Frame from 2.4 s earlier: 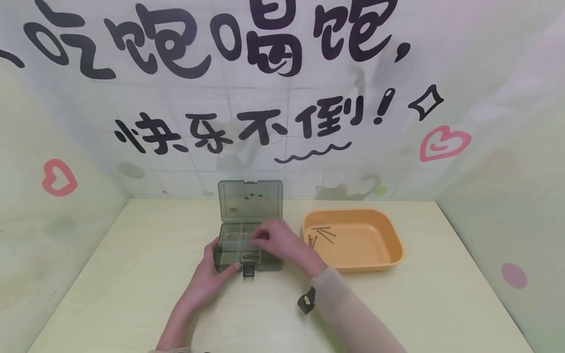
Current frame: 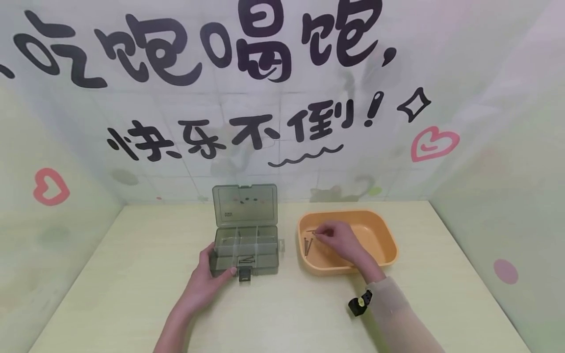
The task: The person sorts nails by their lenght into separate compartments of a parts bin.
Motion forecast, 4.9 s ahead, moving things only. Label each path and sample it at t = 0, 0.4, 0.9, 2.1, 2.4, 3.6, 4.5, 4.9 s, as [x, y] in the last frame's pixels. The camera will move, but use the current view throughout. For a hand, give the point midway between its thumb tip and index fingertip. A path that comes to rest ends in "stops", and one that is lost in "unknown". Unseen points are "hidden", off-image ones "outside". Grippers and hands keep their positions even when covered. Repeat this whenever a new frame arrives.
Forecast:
short dark nail: hidden hidden hidden hidden hidden hidden [304, 228] [289, 228]
right hand: [308, 236] [306, 239] [297, 245] [297, 248] [300, 247] [298, 241] [293, 229] [281, 228]

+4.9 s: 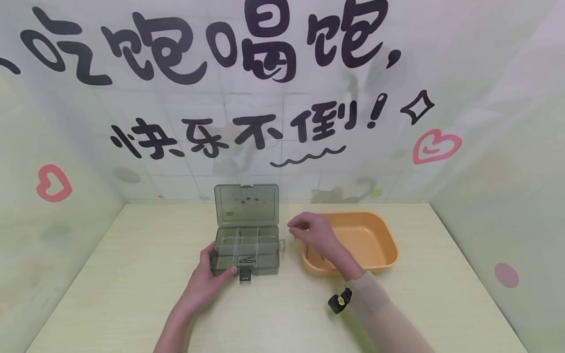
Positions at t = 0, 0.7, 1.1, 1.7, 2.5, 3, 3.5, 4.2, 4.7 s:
short dark nail: [290, 228] [257, 236] [243, 244] [247, 262] stops
right hand: [282, 228] [248, 238] [237, 244] [242, 240] [271, 229] [297, 229] [307, 232] [308, 240] [309, 240]

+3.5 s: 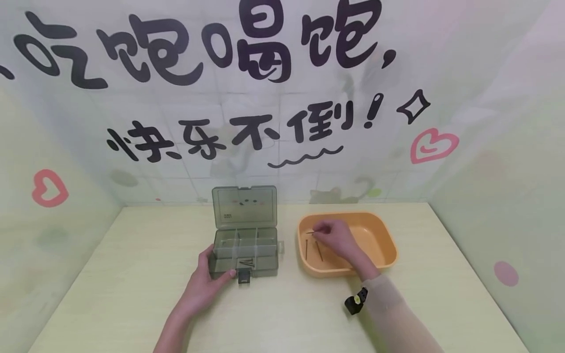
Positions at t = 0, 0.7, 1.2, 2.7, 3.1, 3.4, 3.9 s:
long dark nail: [319, 251] [319, 251] hidden [316, 240] [310, 231] [295, 230] [271, 244]
right hand: [305, 233] [307, 241] [307, 241] [305, 232] [301, 222] [287, 220] [263, 235]

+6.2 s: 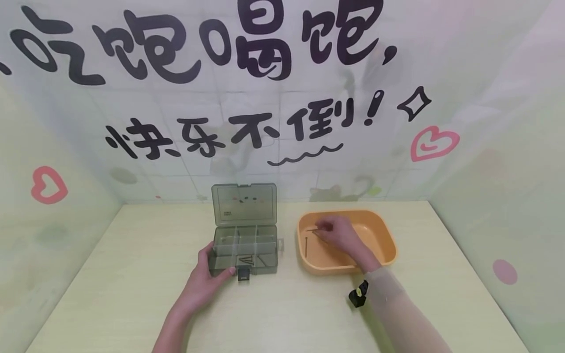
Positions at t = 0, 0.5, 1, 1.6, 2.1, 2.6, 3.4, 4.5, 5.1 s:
long dark nail: [321, 233] [321, 233] [321, 234] [323, 235] [320, 233] [315, 230] [283, 242] [266, 259] [266, 259]
right hand: [308, 229] [318, 233] [316, 234] [316, 234] [312, 233] [306, 231] [275, 242] [259, 247] [267, 240]

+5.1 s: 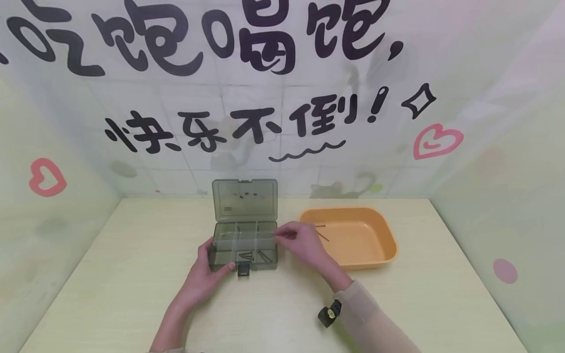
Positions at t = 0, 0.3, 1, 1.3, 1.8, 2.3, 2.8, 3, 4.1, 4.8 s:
long dark nail: [321, 234] [321, 234] [321, 234] [321, 234] [319, 234] [320, 234] [318, 231] [316, 231] [281, 239] [264, 246]
right hand: [267, 237] [280, 230] [313, 230] [311, 232] [311, 234] [311, 234] [310, 232] [309, 231] [273, 239] [257, 244]

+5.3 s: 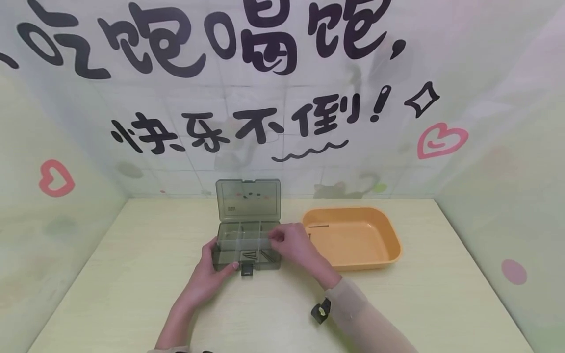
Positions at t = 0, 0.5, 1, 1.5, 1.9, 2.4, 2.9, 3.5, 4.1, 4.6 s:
right hand: [262, 240] [273, 230] [301, 222] [311, 223] [312, 225] [315, 231] [314, 233] [313, 235] [311, 231] [307, 227]

